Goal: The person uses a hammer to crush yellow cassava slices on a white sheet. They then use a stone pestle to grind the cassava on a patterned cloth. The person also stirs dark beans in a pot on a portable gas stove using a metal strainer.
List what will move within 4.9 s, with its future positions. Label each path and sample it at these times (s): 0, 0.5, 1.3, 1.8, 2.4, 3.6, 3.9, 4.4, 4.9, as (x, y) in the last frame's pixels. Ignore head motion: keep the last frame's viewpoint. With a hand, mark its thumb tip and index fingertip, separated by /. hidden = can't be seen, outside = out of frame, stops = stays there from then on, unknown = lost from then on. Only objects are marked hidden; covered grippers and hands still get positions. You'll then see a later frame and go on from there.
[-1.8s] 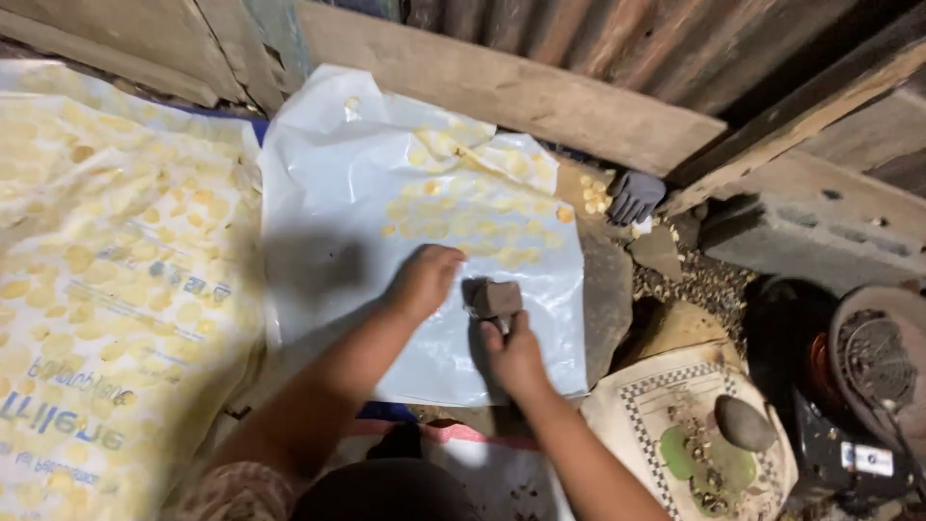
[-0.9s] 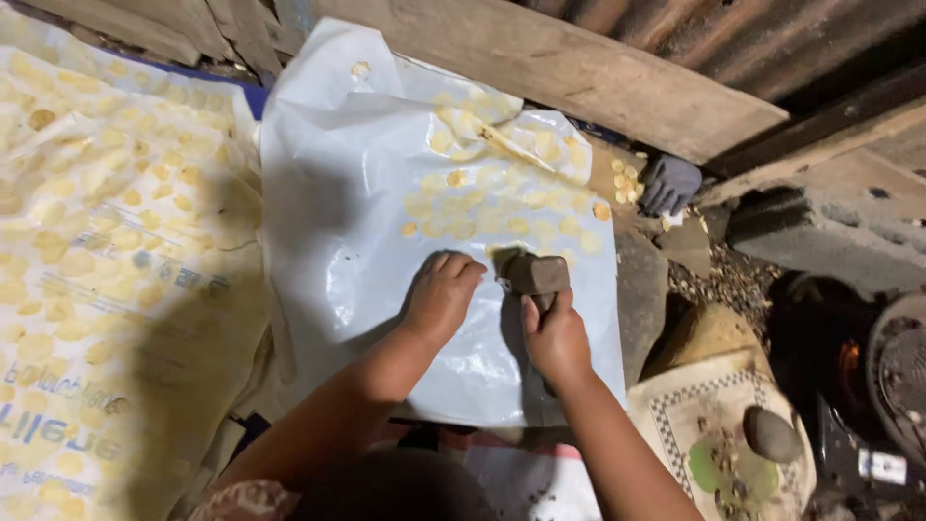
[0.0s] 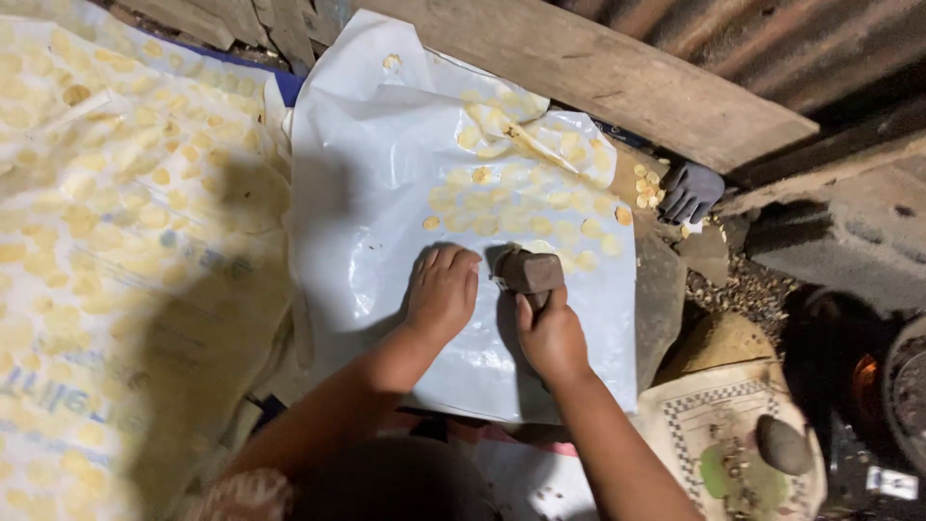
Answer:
metal hammer with wooden handle: (535, 281) (528, 266) (505, 249) (474, 238) (524, 200) (514, 282) (462, 286) (437, 238) (566, 354)
left hand: (474, 270)/(478, 261) (465, 268)/(466, 267) (450, 261)/(441, 252) (429, 255)/(428, 247) (433, 245)/(411, 239) (448, 286)/(438, 279) (417, 275)/(413, 253) (381, 269)/(375, 231) (422, 275)/(392, 228)
right hand: (519, 303)/(550, 294) (514, 290)/(540, 284) (497, 275)/(523, 273) (470, 260)/(488, 266) (508, 220)/(497, 268) (506, 312)/(523, 323) (455, 307)/(482, 323) (431, 264)/(472, 251) (544, 372)/(567, 377)

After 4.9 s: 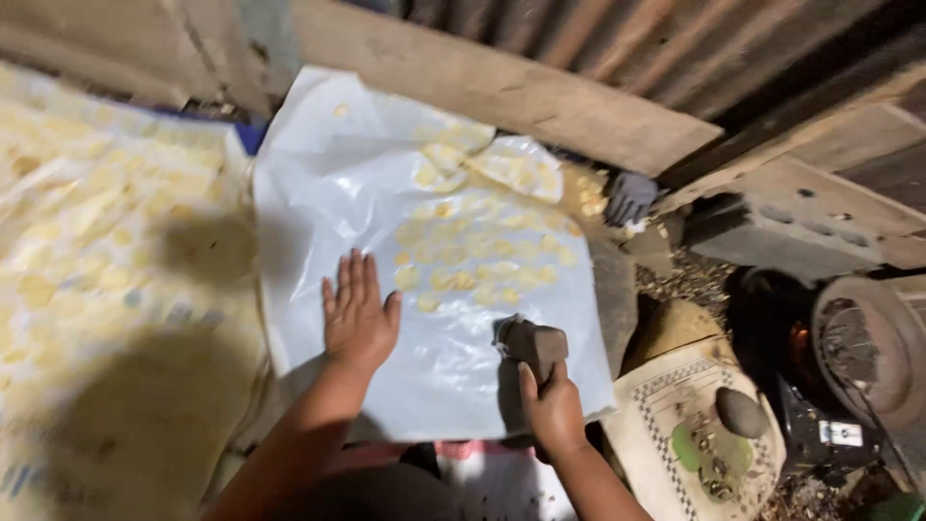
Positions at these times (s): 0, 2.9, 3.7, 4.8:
metal hammer with wooden handle: (540, 352) (571, 351) stops
rounded grey stone pestle: (741, 412) hidden (817, 476) (759, 467)
right hand: (523, 373)/(544, 375) (835, 347)/(832, 343) (824, 475)/(810, 456) (749, 482)/(754, 461)

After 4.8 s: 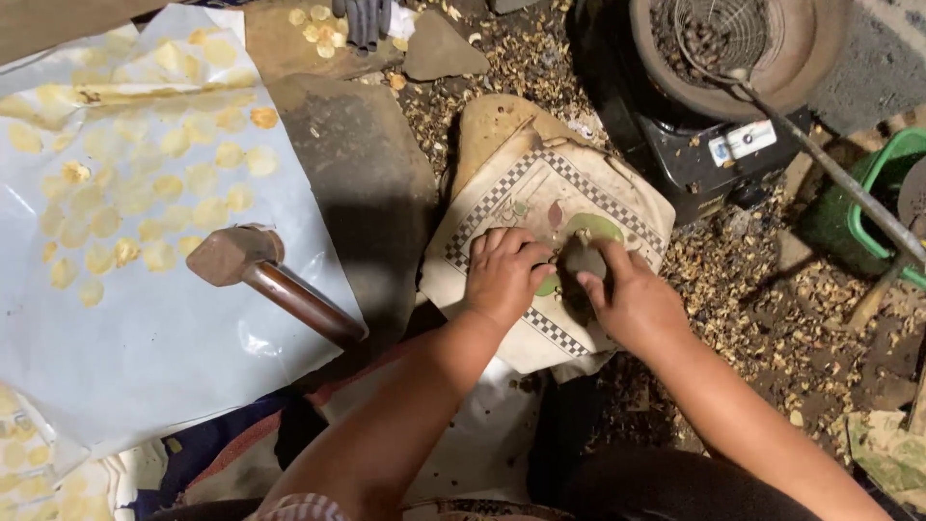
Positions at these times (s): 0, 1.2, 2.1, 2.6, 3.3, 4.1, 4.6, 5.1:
rounded grey stone pestle: (583, 260) (562, 244) (546, 225) (529, 229) (534, 223) (597, 213) stops
left hand: (548, 268)/(546, 248) (509, 251)/(513, 238) (511, 272)/(511, 255) (502, 247)/(494, 215) (513, 262)/(494, 216) (501, 244)/(500, 237) (510, 271)/(504, 262) (508, 249)/(520, 239)
right hand: (582, 282)/(592, 250) (559, 259)/(572, 230) (548, 246)/(557, 214) (533, 251)/(537, 210) (558, 241)/(541, 207) (551, 275)/(559, 260) (529, 261)/(537, 259) (538, 296)/(534, 293)

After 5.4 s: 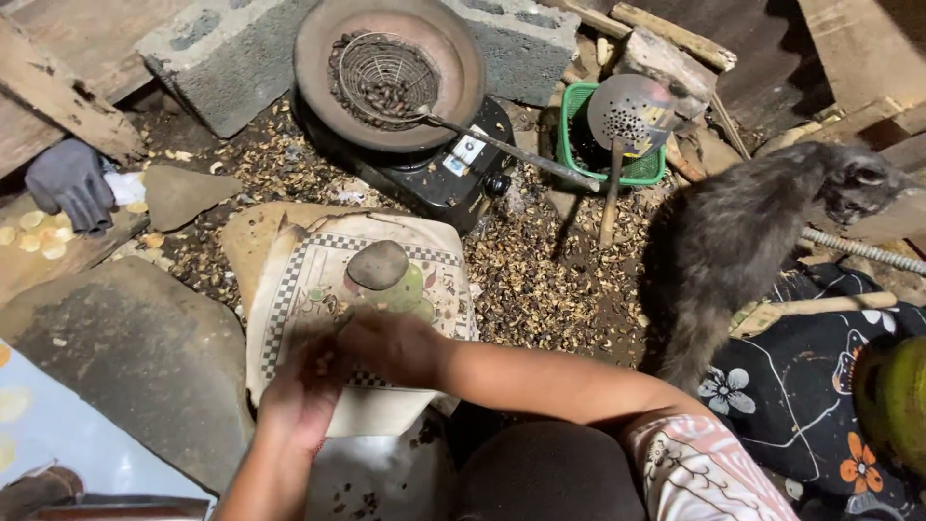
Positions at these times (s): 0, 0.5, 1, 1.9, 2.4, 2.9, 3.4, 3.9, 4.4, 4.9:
metal hammer with wooden handle: (72, 507) (72, 507) (72, 507) (72, 507) (72, 507) (72, 507) (114, 453) (161, 372) (140, 351) (91, 330)
dark grey cat: (752, 232) (752, 232) (794, 188) hidden hidden hidden hidden hidden hidden hidden
handful of pale yellow kernels: hidden (344, 368) (390, 345) (404, 349) hidden hidden hidden hidden hidden hidden
left hand: (310, 343)/(320, 339) (338, 338)/(348, 337) (382, 325)/(400, 312) (392, 318)/(408, 322) (403, 348)/(416, 353) unknown
right hand: (354, 357)/(343, 345) (618, 212)/(591, 208) (729, 207)/(798, 187) (734, 226)/(768, 217) (635, 283)/(639, 263) (257, 444)/(241, 404) outside/(75, 514) (22, 501)/(78, 442) (9, 450)/(71, 395) outside/(1, 419)

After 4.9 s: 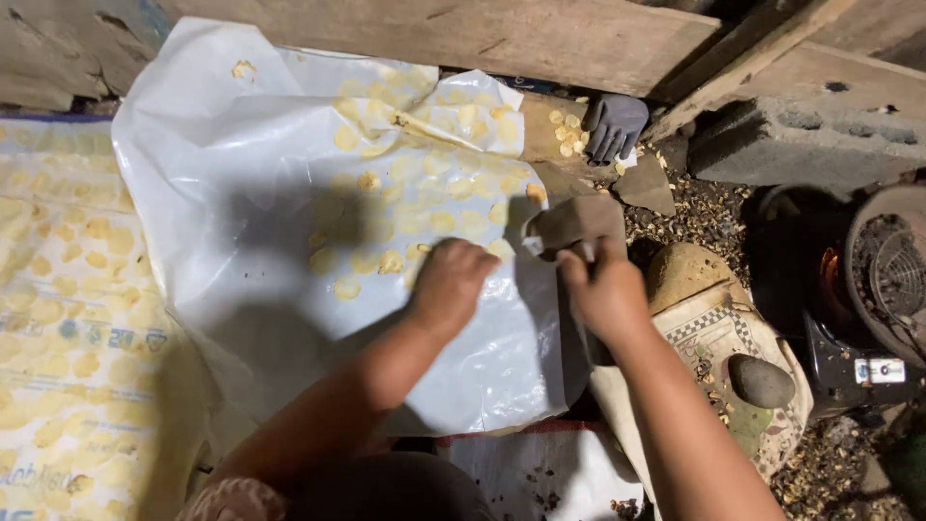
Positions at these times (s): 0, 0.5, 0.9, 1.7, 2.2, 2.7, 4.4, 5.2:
metal hammer with wooden handle: (582, 234) (540, 265) (537, 262) (529, 277) (594, 309) (513, 275) (506, 350) (506, 350)
long-handled wire strainer: (900, 282) (900, 282) (900, 282) (900, 282) (900, 282) (900, 282) (900, 282) (912, 330)
left hand: (487, 262)/(493, 257) (449, 263)/(451, 248) (472, 284)/(480, 271) (420, 266)/(412, 256) (463, 297)/(458, 288) (420, 296)/(396, 251) unknown
right hand: (551, 264)/(582, 265) (532, 293)/(565, 289) (523, 292)/(557, 290) (513, 304)/(549, 304) (552, 329)/(563, 343) (496, 311)/(536, 306) (813, 452)/(818, 433) outside

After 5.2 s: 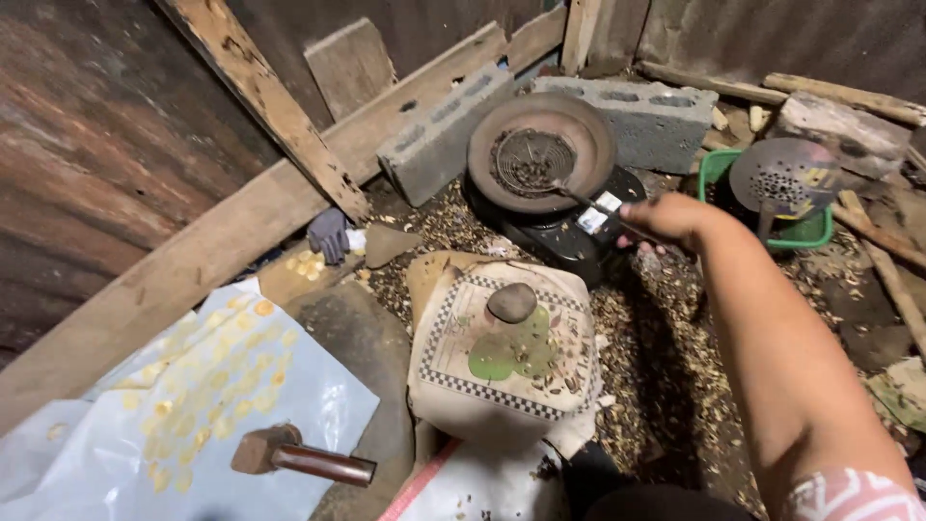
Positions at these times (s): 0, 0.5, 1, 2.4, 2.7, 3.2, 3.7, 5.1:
long-handled wire strainer: (558, 187) (564, 181) (546, 215) hidden hidden (816, 281) stops
perforated metal skimmer: (778, 192) (778, 192) (778, 192) (773, 192) (603, 112) (536, 168) (562, 132) (559, 152)
left hand: outside/(137, 490) (485, 356)/(476, 319) (503, 352)/(451, 313) (498, 365)/(461, 317) (496, 364)/(463, 319) (493, 360)/(462, 317) (493, 360)/(461, 316) (469, 351)/(454, 319)
right hand: (614, 219)/(632, 239) (630, 235)/(623, 227) (638, 284)/(630, 265) (751, 253)/(748, 254) (657, 212)/(659, 180) (577, 218)/(572, 218) (613, 210)/(610, 190) (579, 229)/(584, 207)

